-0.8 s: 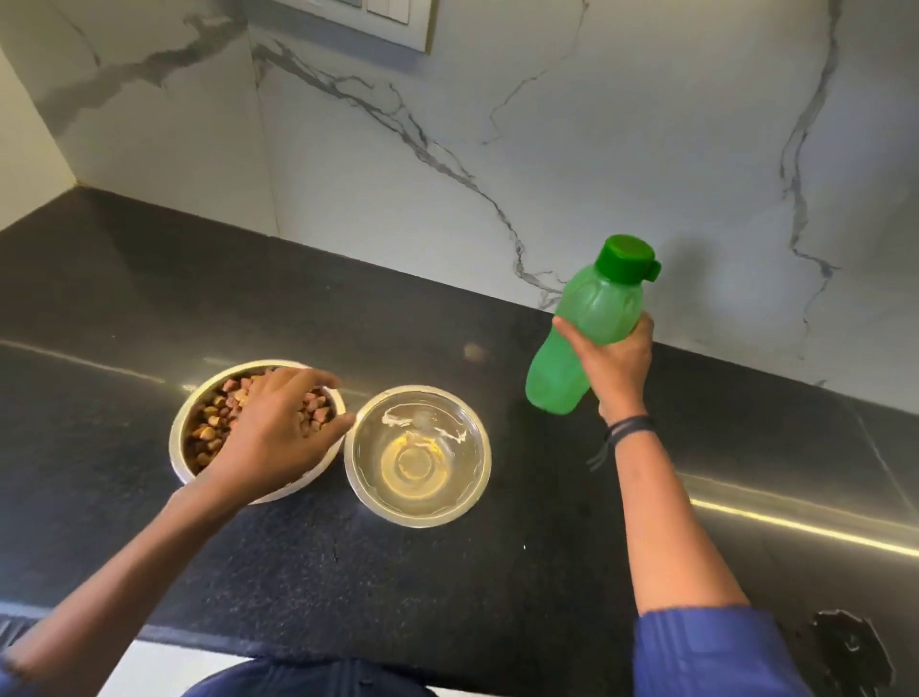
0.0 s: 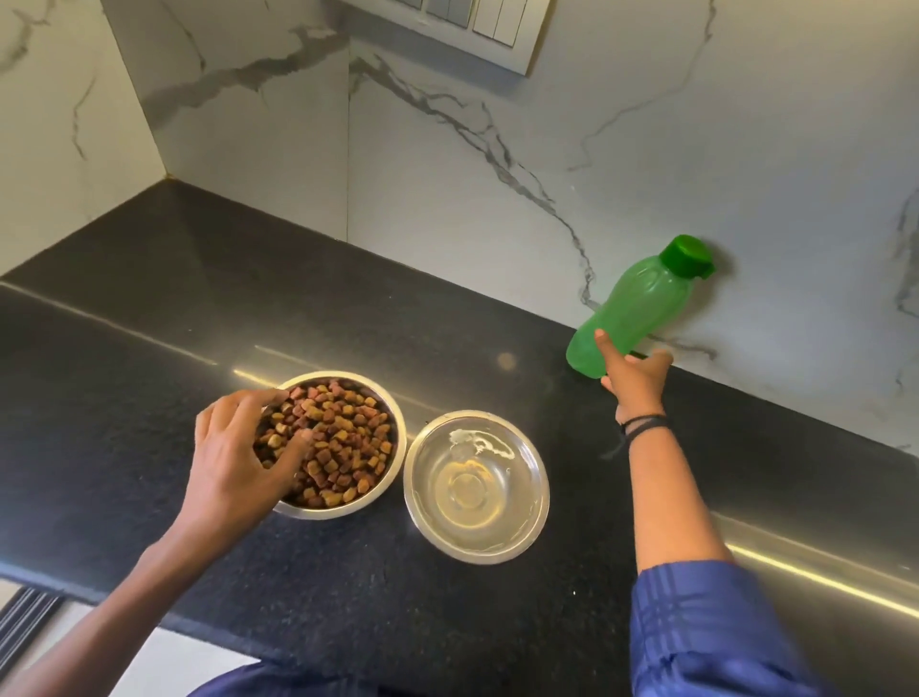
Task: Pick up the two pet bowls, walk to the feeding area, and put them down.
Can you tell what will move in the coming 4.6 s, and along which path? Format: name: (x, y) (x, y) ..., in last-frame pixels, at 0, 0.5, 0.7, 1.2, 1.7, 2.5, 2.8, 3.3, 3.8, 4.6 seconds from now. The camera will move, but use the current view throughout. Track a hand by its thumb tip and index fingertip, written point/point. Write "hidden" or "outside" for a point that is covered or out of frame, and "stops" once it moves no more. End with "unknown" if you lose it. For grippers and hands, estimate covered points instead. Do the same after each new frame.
steel bowl of kibble: (327, 443) (324, 443) (324, 442) (322, 441) (324, 441) (291, 475) (186, 534) outside outside hidden
steel bowl of water: (475, 486) (475, 484) (476, 484) (474, 481) (473, 484) (472, 487) (430, 512) (206, 587) outside outside
left hand: (305, 444)/(285, 401) (291, 451)/(251, 416) (279, 458)/(264, 433) (285, 482)/(281, 431) (292, 487)/(287, 429) (259, 524)/(245, 463) (156, 605)/(132, 526) outside outside unknown
right hand: (594, 327)/(643, 346) (515, 500)/(530, 501) (484, 524)/(506, 515) (472, 528)/(483, 509) (468, 535)/(481, 510) (484, 541)/(494, 510) (452, 564)/(458, 531) (257, 653)/(256, 611) outside outside

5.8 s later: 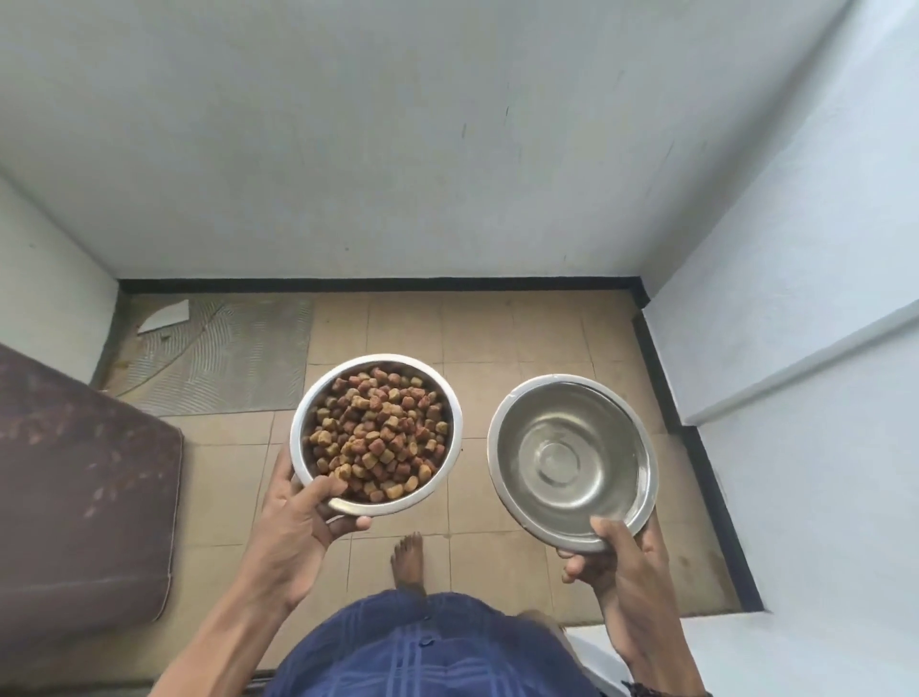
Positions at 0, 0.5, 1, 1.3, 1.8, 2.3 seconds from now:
steel bowl of kibble: (376, 434) (372, 362) (394, 408) (401, 429) stops
steel bowl of water: (572, 461) (501, 357) (464, 397) (459, 413) (456, 418) (456, 423)
left hand: (349, 485)/(334, 431) (358, 402)/(349, 372) (389, 432)/(380, 413) (397, 448)/(389, 431) stops
right hand: (589, 522)/(597, 482) (513, 393)/(520, 368) (472, 418)/(475, 403) (466, 431)/(468, 417) (462, 434)/(463, 420) (462, 439)/(465, 427)

